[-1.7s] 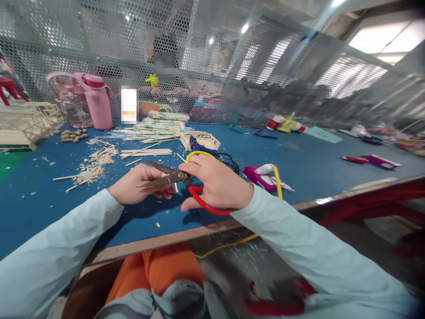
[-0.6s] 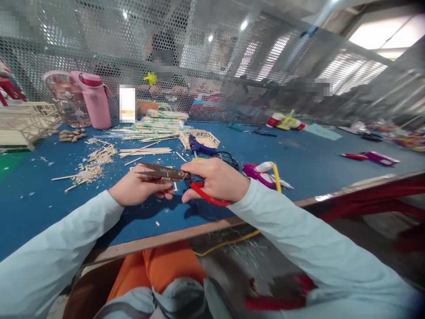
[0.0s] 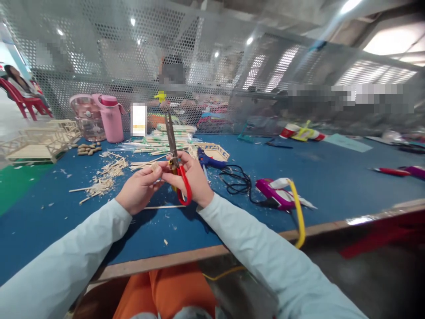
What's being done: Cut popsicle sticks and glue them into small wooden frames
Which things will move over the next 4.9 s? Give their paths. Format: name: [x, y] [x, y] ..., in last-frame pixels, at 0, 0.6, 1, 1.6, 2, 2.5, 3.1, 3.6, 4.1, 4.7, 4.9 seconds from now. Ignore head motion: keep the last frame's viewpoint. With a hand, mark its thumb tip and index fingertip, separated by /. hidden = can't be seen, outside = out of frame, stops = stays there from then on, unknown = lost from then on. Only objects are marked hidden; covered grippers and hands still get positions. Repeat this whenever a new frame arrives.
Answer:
scissors with red and yellow handles: [177, 165] [188, 161] [190, 163] [228, 184] [242, 197] [237, 185] [237, 185] [237, 185] [237, 185] [237, 185] [231, 178]
bundle of short wooden sticks: [157, 167] [169, 163] [169, 161] [136, 165] [138, 168] [141, 170] [142, 172] [133, 166] [133, 166] [136, 175] [134, 175]
blue-handled cutting pliers: hidden [206, 196] [206, 196] [206, 196] [206, 196] [206, 196] [206, 196] [206, 196] [208, 189] [200, 179] [204, 182]
left hand: [164, 166]/[169, 164] [178, 164]/[179, 161] [178, 164]/[179, 163] [145, 164]/[143, 168] [148, 171]/[143, 174] [151, 171]/[146, 176] [148, 173]/[146, 179] [138, 165]/[138, 170] [138, 166]/[136, 172] [145, 174]/[143, 182] [147, 176]/[142, 182]
right hand: [159, 176]/[167, 159] [167, 173]/[179, 158] [168, 171]/[181, 159] [220, 192]/[223, 183] [244, 204]/[239, 195] [206, 214]/[201, 213] [167, 181]/[167, 179] [164, 180]/[163, 183] [203, 199]/[211, 198] [199, 187]/[204, 194] [223, 186]/[229, 187]

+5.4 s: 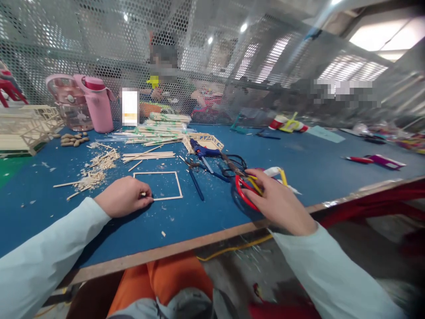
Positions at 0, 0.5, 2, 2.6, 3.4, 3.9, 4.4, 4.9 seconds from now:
scissors with red and yellow handles: [242, 176] [225, 224] [219, 222] [218, 225] [220, 222] [219, 221] [221, 219] [220, 223]
bundle of short wooden sticks: [144, 194] [148, 197] [147, 197] [146, 197] [147, 197] [152, 200] [152, 199] hidden
left hand: [151, 198]/[149, 202] [153, 198]/[151, 203] [153, 198]/[151, 202] [153, 197]/[152, 202] [155, 198]/[152, 201] [159, 198]/[156, 202] [159, 197]/[156, 201] [164, 197]/[160, 202]
right hand: [245, 188]/[242, 173] [232, 238]/[222, 214] [229, 231]/[215, 212] [225, 236]/[216, 215] [230, 234]/[223, 214] [227, 231]/[219, 213] [229, 228]/[216, 213] [227, 230]/[215, 214]

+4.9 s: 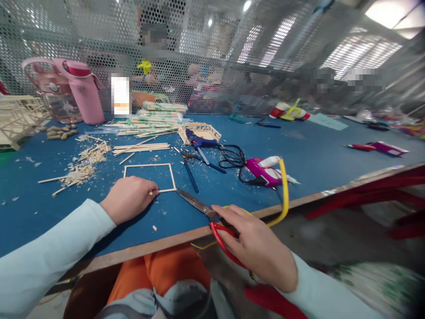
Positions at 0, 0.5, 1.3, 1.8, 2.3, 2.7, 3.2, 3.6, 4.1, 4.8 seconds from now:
scissors with red and yellow handles: [213, 216] [210, 210] [195, 217] [162, 214] [165, 212] [158, 214] [158, 222] [160, 225] [164, 229] [157, 220]
left hand: [158, 190]/[154, 195] [160, 190]/[157, 192] [126, 158]/[124, 161] [128, 165]/[128, 164] [128, 165]/[129, 165] [128, 166]/[127, 165] [127, 165]/[128, 165] stops
right hand: [222, 222]/[211, 206] [220, 219]/[207, 204] [202, 226]/[192, 208] [170, 228]/[163, 206] [173, 222]/[163, 205] [164, 225]/[156, 206] [164, 231]/[158, 211] [167, 236]/[161, 214] [171, 240]/[165, 217] [165, 231]/[155, 216]

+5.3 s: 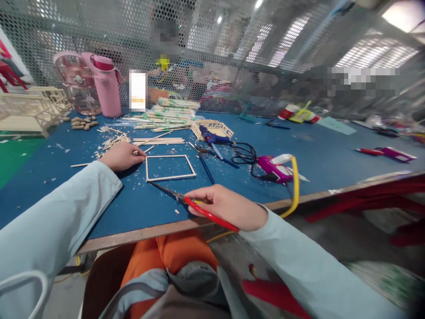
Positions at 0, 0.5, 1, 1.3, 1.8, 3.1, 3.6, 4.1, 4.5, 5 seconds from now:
scissors with red and yellow handles: [185, 200] [187, 198] [177, 194] [180, 200] [182, 202] [177, 177] [181, 176] [212, 168] [212, 165] [184, 178]
bundle of short wooden sticks: [135, 152] [137, 153] [137, 154] [135, 154] [135, 155] [134, 152] [135, 153] [143, 157] hidden hidden
left hand: [144, 158]/[144, 158] [145, 158]/[145, 157] [145, 158]/[146, 158] [145, 159]/[145, 158] [145, 159]/[144, 159] [143, 162]/[138, 158] [143, 162]/[141, 159] [152, 159]/[150, 162] [157, 152]/[147, 156] [148, 144]/[136, 146]
right hand: [188, 206]/[181, 207] [195, 206]/[184, 190] [186, 201]/[176, 189] [194, 208]/[182, 193] [196, 210]/[183, 195] [183, 183]/[173, 173] [193, 183]/[180, 174] [216, 174]/[212, 167] [209, 174]/[205, 160] [191, 185]/[178, 172]

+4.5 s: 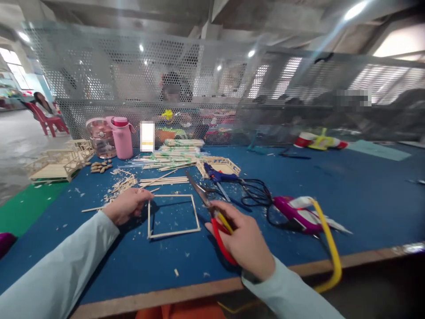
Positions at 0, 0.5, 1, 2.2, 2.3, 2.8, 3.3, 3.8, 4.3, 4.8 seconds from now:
scissors with red and yellow handles: [213, 213] [184, 226] [171, 202] [191, 187] [191, 187] [190, 188] [191, 194] [190, 194] [191, 192] [199, 185]
rectangular wooden stick frame: [173, 214] [167, 207] [163, 191] [172, 204] [171, 205] [161, 216] [159, 215] [160, 217] [162, 215] [171, 203]
left hand: [157, 196]/[148, 200] [149, 189]/[138, 192] [138, 181]/[130, 184] [147, 172]/[150, 179] [150, 178]/[150, 184] [144, 178]/[141, 195] [138, 178]/[136, 194] [141, 180]/[139, 196] [142, 179]/[140, 194] [138, 173]/[152, 193]
right hand: [209, 224]/[206, 205] [192, 235]/[178, 218] [183, 209]/[167, 196] [180, 195]/[186, 188] [181, 196]/[185, 188] [188, 189]/[183, 192] [188, 201]/[179, 193] [182, 204]/[180, 191] [184, 194]/[184, 197] [188, 201]/[187, 187]

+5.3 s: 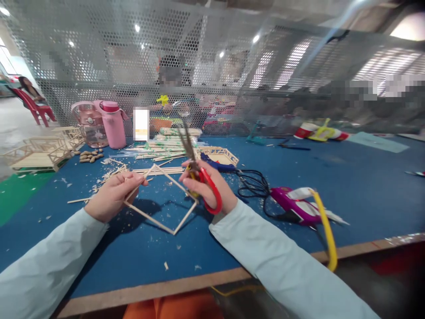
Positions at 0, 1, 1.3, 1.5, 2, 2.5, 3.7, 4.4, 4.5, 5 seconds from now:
scissors with red and yellow handles: [196, 170] [183, 223] [187, 223] [187, 221] [213, 203] [205, 160] [221, 161] [217, 161] [210, 164] [192, 180]
rectangular wooden stick frame: [164, 198] [150, 154] [157, 154] [149, 152] [155, 162] [160, 165] [171, 170] [174, 175] [169, 177] [145, 184]
bundle of short wooden sticks: hidden [126, 185] [128, 187] [129, 189] [126, 185] hidden hidden hidden hidden [147, 199]
left hand: [143, 175]/[145, 185] [145, 179]/[149, 178] [148, 179]/[151, 180] [148, 181]/[152, 182] [142, 175]/[146, 177] [135, 165]/[137, 172] [143, 175]/[146, 170] [140, 181]/[144, 184] [136, 179]/[138, 185] [168, 200]/[165, 206]
right hand: [184, 179]/[185, 166] [191, 199]/[160, 229] [189, 205]/[171, 234] [185, 212]/[175, 236] [193, 235]/[192, 199] [194, 159]/[195, 161] [199, 170]/[209, 155] [198, 170]/[205, 158] [193, 172]/[198, 161] [174, 190]/[178, 175]

